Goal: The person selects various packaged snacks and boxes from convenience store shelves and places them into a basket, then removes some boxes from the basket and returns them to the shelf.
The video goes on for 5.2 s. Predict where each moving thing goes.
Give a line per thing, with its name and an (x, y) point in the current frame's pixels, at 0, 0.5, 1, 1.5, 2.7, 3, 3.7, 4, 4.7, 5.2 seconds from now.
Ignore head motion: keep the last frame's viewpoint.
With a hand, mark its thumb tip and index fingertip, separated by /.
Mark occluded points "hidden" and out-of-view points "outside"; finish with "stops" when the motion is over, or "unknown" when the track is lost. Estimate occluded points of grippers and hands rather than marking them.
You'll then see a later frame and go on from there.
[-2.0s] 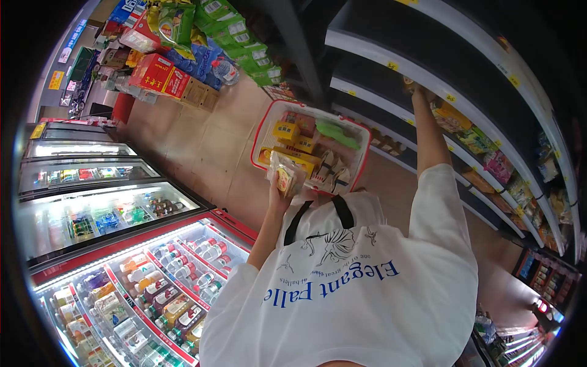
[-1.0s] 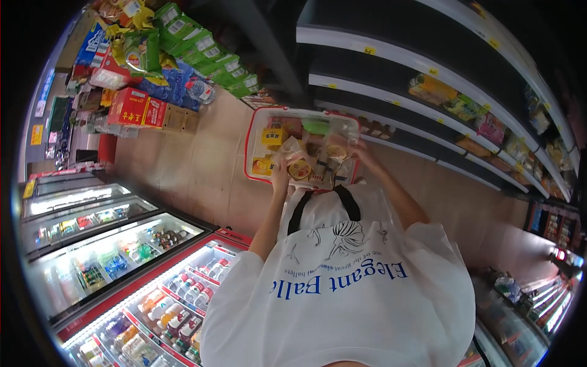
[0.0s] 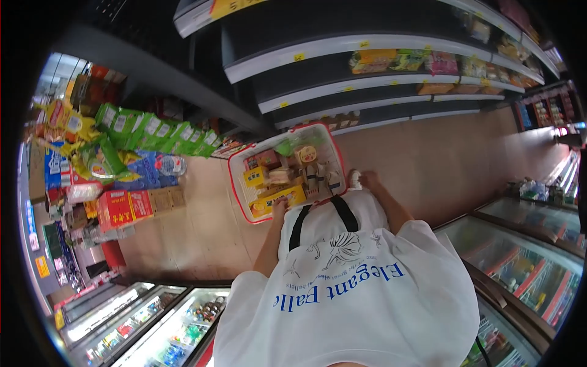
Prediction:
orange snack bag: (372, 61) (372, 61) (372, 61) (375, 63) (335, 152) (331, 161) (268, 191) (259, 196) stops
green snack bag: (410, 61) (410, 61) (410, 61) (410, 61) (378, 65) (376, 103) (307, 173) (291, 185) (292, 188) (298, 186)
left hand: (285, 201)/(287, 198) (291, 191)/(290, 189) (363, 78)/(355, 54) (379, 68)/(364, 51) (317, 152)/(321, 145) (309, 156)/(321, 148) (244, 186)/(256, 183) (240, 189)/(248, 189) (243, 188)/(242, 191) (225, 221)/(228, 216)
right hand: (363, 171)/(361, 170) (364, 163)/(361, 164) (374, 148)/(372, 149) (404, 143)/(403, 141) (383, 56)/(385, 47) (387, 99)/(383, 87) (308, 154)/(313, 147) (290, 171)/(297, 165) (293, 173)/(304, 165) (318, 169)/(314, 177)

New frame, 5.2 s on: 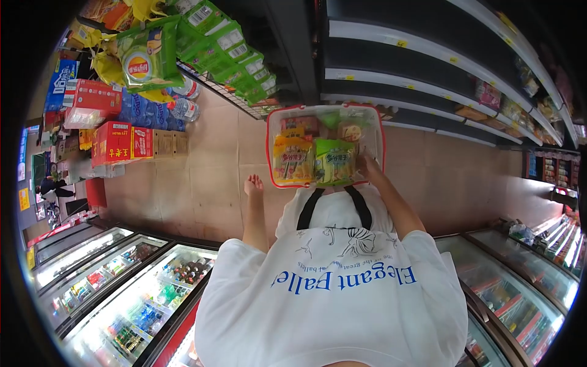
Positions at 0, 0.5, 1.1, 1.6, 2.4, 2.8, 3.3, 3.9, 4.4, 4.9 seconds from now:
orange snack bag: (293, 161) (294, 157) (291, 160) (292, 164) (356, 124) (375, 114) (423, 78) (439, 76) stops
green snack bag: (336, 161) (336, 163) (335, 164) (338, 162) (468, 88) stops
left hand: (246, 179)/(249, 174) (288, 154)/(280, 150) (275, 151)/(276, 150) (291, 154)/(279, 149) (364, 120)/(341, 120) (387, 116)/(368, 111) (432, 74)/(421, 63) (444, 68)/(437, 64) (450, 70)/(439, 64) (340, 121)/(340, 116)
right hand: (363, 150)/(355, 157) (340, 164)/(352, 149) (344, 154)/(358, 142) (349, 153)/(350, 141) (479, 97)/(482, 91) (483, 85)/(485, 81) (484, 85)/(485, 82) (486, 86)/(486, 88) (478, 85)/(480, 85) (464, 126)/(466, 125)

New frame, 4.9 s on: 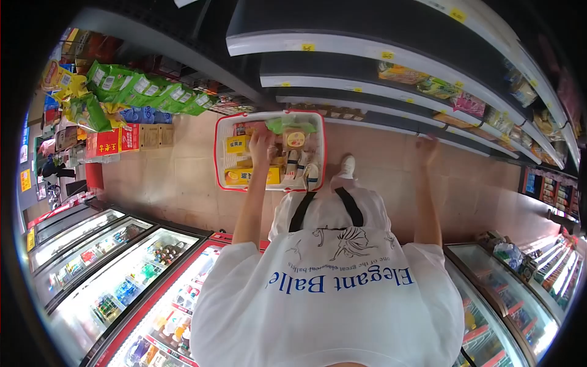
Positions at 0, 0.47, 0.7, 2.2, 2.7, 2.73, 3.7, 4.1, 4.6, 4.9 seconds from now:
clear-wrapped long bread: (312, 172) (312, 172) (305, 165) (249, 187) (273, 151) (272, 150) (297, 58) hidden hidden hidden
clear-wrapped long bread: (302, 169) (302, 169) (302, 169) (302, 164) (304, 174) (306, 169) (326, 155) (300, 73) (289, 63) (289, 60)
left hand: (263, 133)/(265, 128) (266, 176)/(269, 173) (256, 178)/(259, 175) (228, 190)/(232, 186) (249, 159)/(252, 154) (251, 153)/(254, 147) (271, 58)/(265, 50) (254, 117)/(257, 111) (243, 179)/(244, 175) (249, 180)/(249, 175)
right hand: (425, 137)/(429, 136) (300, 170)/(314, 162) (293, 172)/(307, 161) (295, 167)/(312, 156) (306, 175)/(315, 164) (307, 174)/(317, 165) (332, 167)/(335, 159) (308, 79)/(313, 72) (301, 53)/(306, 51) (303, 51)/(308, 48)

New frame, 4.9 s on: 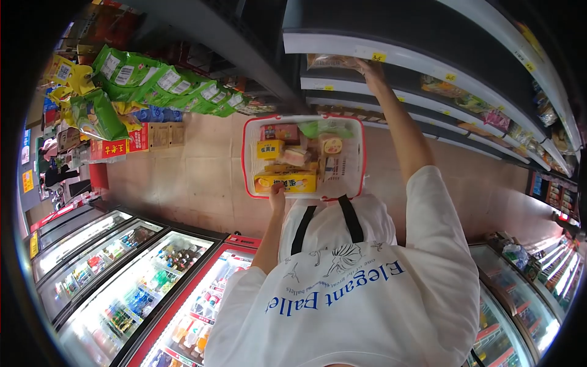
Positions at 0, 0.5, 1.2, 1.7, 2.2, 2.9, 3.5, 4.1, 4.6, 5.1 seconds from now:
clear-wrapped long bread: (323, 166) (323, 166) (323, 166) (326, 168) (334, 165) (336, 96) (346, 67) (342, 64) stops
left hand: (282, 187)/(282, 183) (283, 186)/(284, 183) (287, 186)/(288, 182) (305, 191)/(306, 188) (306, 175)/(308, 170) (313, 100)/(303, 87) (324, 67)/(321, 53) (289, 140)/(288, 128) (288, 155)/(292, 147) (288, 162)/(288, 155)
right hand: (355, 55)/(357, 51) (347, 64)/(355, 51) (327, 165)/(336, 155) (325, 166)/(336, 158) (342, 171)/(349, 158) (362, 104)/(370, 95) (365, 80)/(373, 63) (358, 148)/(360, 145) (339, 181)/(340, 174) (335, 178)/(331, 164)

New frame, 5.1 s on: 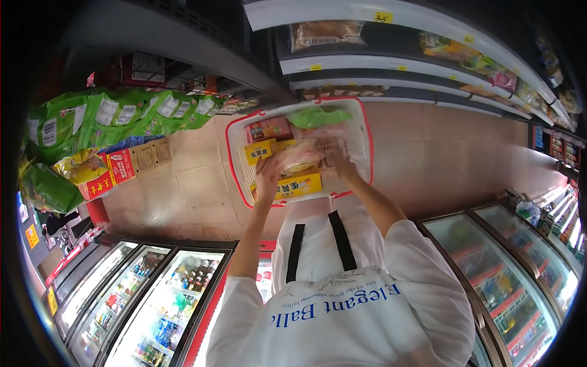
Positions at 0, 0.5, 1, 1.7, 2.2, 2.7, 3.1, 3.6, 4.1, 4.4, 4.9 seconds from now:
clear-wrapped sandwich cake: (295, 158) (279, 191) (285, 199) (283, 194) (285, 189) (298, 175) (351, 121) (396, 44) (370, 44) hidden hidden
clear-wrapped sandwich cake: (330, 145) (330, 145) (330, 145) (325, 143) (328, 140) (342, 153) (407, 133) (436, 149) (447, 147) (440, 134) (433, 59)
left hand: (284, 165)/(282, 156) (261, 184)/(274, 171) (265, 182)/(286, 171) (263, 183)/(285, 170) (268, 185)/(285, 173) (280, 178)/(301, 169) (357, 134)/(346, 116) (415, 46)/(383, 27) (398, 27)/(389, 19) (393, 28)/(385, 16) (405, 51)/(398, 52)
right hand: (340, 168)/(333, 153) (338, 162)/(333, 148) (337, 159)/(344, 147) (339, 150)/(344, 143) (344, 151)/(352, 147) (350, 148)/(351, 144) (415, 132)/(411, 126) (445, 151)/(440, 145) (457, 155)/(451, 152) (453, 141)/(449, 136) (453, 65)/(447, 58)

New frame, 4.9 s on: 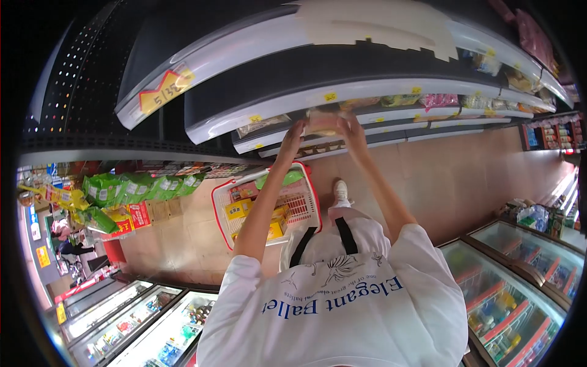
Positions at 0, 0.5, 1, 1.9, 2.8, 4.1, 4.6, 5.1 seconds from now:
clear-wrapped sandwich cake: (321, 122) (311, 112) (311, 108) (311, 108) (311, 108) (311, 108) (311, 108) hidden
long yellow egg-pie box: (269, 230) (269, 230) (269, 230) (278, 222) (306, 199) (324, 189) (313, 177) (443, 65)
long yellow egg-pie box: (278, 213) (278, 213) (278, 213) (278, 213) (273, 212) (273, 212) (263, 218) (395, 141)
left hand: (301, 124)/(304, 123) (299, 113)/(302, 107) (259, 183)/(259, 173) (238, 240)/(233, 236) (246, 233)/(244, 227) (250, 238)/(239, 224) (249, 251)/(226, 231) (450, 209)/(392, 120)
right hand: (340, 119)/(341, 113) (319, 110)/(319, 97) (328, 158)/(332, 140) (282, 235)/(282, 216) (293, 231)/(297, 207) (325, 231)/(335, 213) (370, 194)/(364, 156) (546, 123)/(544, 104)

